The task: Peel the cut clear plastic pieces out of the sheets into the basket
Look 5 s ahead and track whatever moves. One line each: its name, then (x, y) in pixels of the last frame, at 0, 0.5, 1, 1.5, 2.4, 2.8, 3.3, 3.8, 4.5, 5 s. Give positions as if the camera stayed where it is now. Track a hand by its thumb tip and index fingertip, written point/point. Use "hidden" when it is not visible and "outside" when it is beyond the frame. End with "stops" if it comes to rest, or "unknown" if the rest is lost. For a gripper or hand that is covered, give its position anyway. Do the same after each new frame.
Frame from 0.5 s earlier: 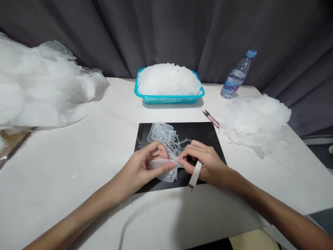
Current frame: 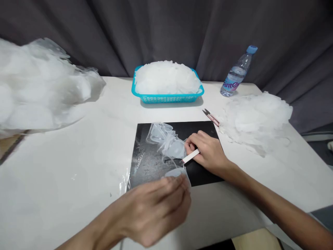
white craft knife: (191, 156) (202, 169) (198, 168) (210, 161) (209, 194) (211, 164) (213, 140) (190, 201) (191, 157) (199, 148)
tattered clear plastic sheet: (166, 141) (166, 138) (169, 139) (171, 140) (171, 140) (171, 140) (171, 144) (164, 155) (165, 148) (168, 145)
small clear plastic piece: (177, 176) (165, 159) (168, 166) (171, 164) (177, 171) (268, 105) hidden hidden hidden hidden
small clear plastic piece: hidden hidden hidden hidden hidden hidden hidden (166, 178) (169, 158) (167, 171)
left hand: (175, 199)/(191, 193) (169, 153)/(169, 147) (176, 163)/(172, 161) (175, 167)/(171, 165) (173, 179)/(177, 176) (173, 166)/(179, 155) (183, 186)/(188, 187) (162, 154)/(161, 168) (165, 155)/(165, 146) (159, 176)/(163, 173)
right hand: (188, 145)/(190, 151) (188, 151)/(178, 141) (183, 158)/(184, 162) (195, 147)/(187, 143) (189, 171)/(189, 167) (270, 102)/(273, 99) (207, 131)/(207, 129) (175, 186)/(171, 177) (193, 145)/(186, 145) (191, 135)/(198, 136)

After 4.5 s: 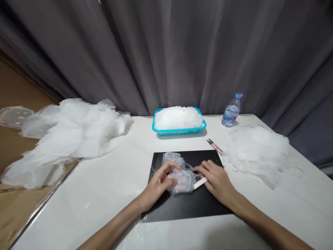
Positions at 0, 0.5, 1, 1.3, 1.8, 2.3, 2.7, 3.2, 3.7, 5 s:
white craft knife: (200, 183) (207, 174) (219, 170) (219, 173) (220, 172) (217, 182) (224, 193) (230, 190) (223, 197) (222, 208)
tattered clear plastic sheet: (178, 172) (180, 169) (186, 168) (189, 172) (190, 171) (189, 170) (189, 171) (187, 177) (187, 173) (192, 172)
small clear plastic piece: (181, 181) (180, 195) (186, 189) (191, 187) (190, 185) (191, 183) (187, 183) (189, 186) (188, 184) (188, 183)
left hand: (178, 179)/(178, 170) (173, 199)/(176, 197) (182, 192)/(186, 181) (187, 196)/(188, 182) (190, 196)/(188, 180) (191, 199)/(197, 192) (186, 202)/(195, 195) (189, 225)/(197, 207) (187, 224)/(197, 204) (184, 223)/(196, 205)
right hand: (202, 171)/(195, 170) (199, 161)/(206, 162) (210, 156)/(218, 161) (212, 164)/(215, 162) (213, 168)/(211, 165) (210, 174)/(209, 171) (215, 174)/(209, 171) (214, 186)/(203, 190) (203, 199)/(200, 194) (203, 205)/(197, 209)

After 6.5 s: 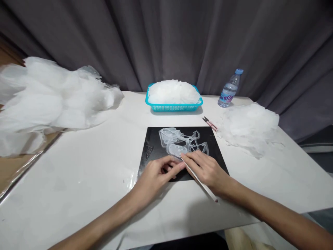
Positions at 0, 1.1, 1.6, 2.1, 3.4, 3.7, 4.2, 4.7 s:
white craft knife: (199, 181) (219, 159) (232, 184) (201, 170) (201, 171) (200, 157) (209, 163) (212, 163)
small clear plastic piece: (177, 151) (191, 139) (174, 156) (171, 158) (175, 157) (181, 169) (173, 166) (175, 170)
left hand: (184, 164)/(180, 172) (177, 153)/(164, 170) (176, 152)/(176, 156) (174, 151)/(173, 153) (187, 161)/(186, 160) (193, 172)/(191, 174) (184, 174)/(177, 172) (179, 165)/(181, 168)
right hand: (188, 165)/(181, 156) (201, 145)/(197, 146) (205, 163)/(194, 168) (181, 164)/(180, 159) (190, 155)/(192, 160) (193, 146)/(195, 151) (192, 158)/(188, 144) (192, 154)/(185, 146)

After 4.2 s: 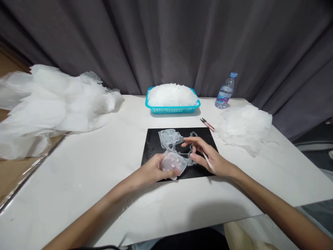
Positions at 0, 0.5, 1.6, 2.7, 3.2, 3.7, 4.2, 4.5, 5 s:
white craft knife: (207, 160) (209, 160) (206, 157) (192, 172) (210, 148) (216, 135) (223, 140) (228, 144) (202, 177)
tattered clear plastic sheet: (176, 142) (177, 143) (179, 145) (175, 146) (186, 142) (195, 136) (233, 124) (258, 116) (258, 116)
small clear plastic piece: (173, 165) (175, 169) (171, 161) hidden (172, 162) (176, 171) (174, 168) (174, 169) (178, 162)
left hand: (184, 171)/(177, 171) (179, 163)/(180, 167) (173, 159)/(171, 161) (187, 201)/(197, 206) (172, 151)/(169, 153) (174, 165)/(172, 162) (175, 163)/(177, 155) (175, 165)/(176, 153) (177, 164)/(176, 160)
right hand: (191, 156)/(187, 143) (190, 153)/(184, 146) (190, 151)/(190, 154) (186, 154)/(187, 158) (200, 140)/(202, 130) (214, 127)/(213, 128) unknown

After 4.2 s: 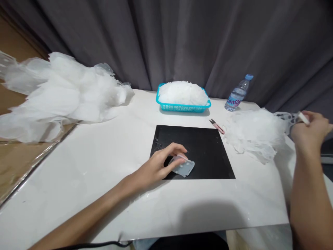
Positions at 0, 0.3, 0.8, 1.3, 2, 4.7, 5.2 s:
white craft knife: (234, 143) (240, 147) (210, 178) (206, 166) (205, 160) (202, 139) (195, 141)
tattered clear plastic sheet: (244, 127) (272, 121) stops
small clear plastic piece: (183, 166) (182, 167) (187, 161) (173, 147) hidden hidden hidden
clear plastic sheet with six cut pieces: hidden hidden hidden hidden hidden (32, 83) (123, 116)
left hand: (184, 161)/(186, 153) (183, 163)/(185, 151) (186, 162)/(185, 158) (171, 141)/(170, 145) (164, 70)/(161, 69) (32, 80)/(22, 81) (124, 108)/(120, 109)

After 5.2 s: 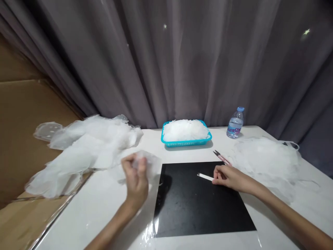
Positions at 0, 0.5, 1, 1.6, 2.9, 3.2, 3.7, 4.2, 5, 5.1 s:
white craft knife: (207, 177) (208, 169) (210, 194) (211, 189) (230, 175) (212, 176) (214, 182) (216, 188) outside outside
clear plastic sheet with six cut pieces: (139, 165) (183, 197) (187, 199) (191, 200) (200, 185) (191, 186) (187, 188) (186, 181) (189, 196) (190, 199)
left hand: (140, 158)/(137, 159) (208, 215)/(201, 214) (186, 211)/(188, 213) (183, 186)/(173, 198) (193, 166)/(199, 166) (184, 169)/(189, 160) unknown
right hand: (213, 181)/(218, 182) (210, 175)/(211, 179) (213, 195)/(202, 183) (211, 196)/(208, 189) (220, 175)/(214, 169) (210, 177)/(205, 177) (207, 192)/(202, 192) (208, 196)/(208, 194) (218, 230)/(222, 237) (217, 243)/(221, 244)

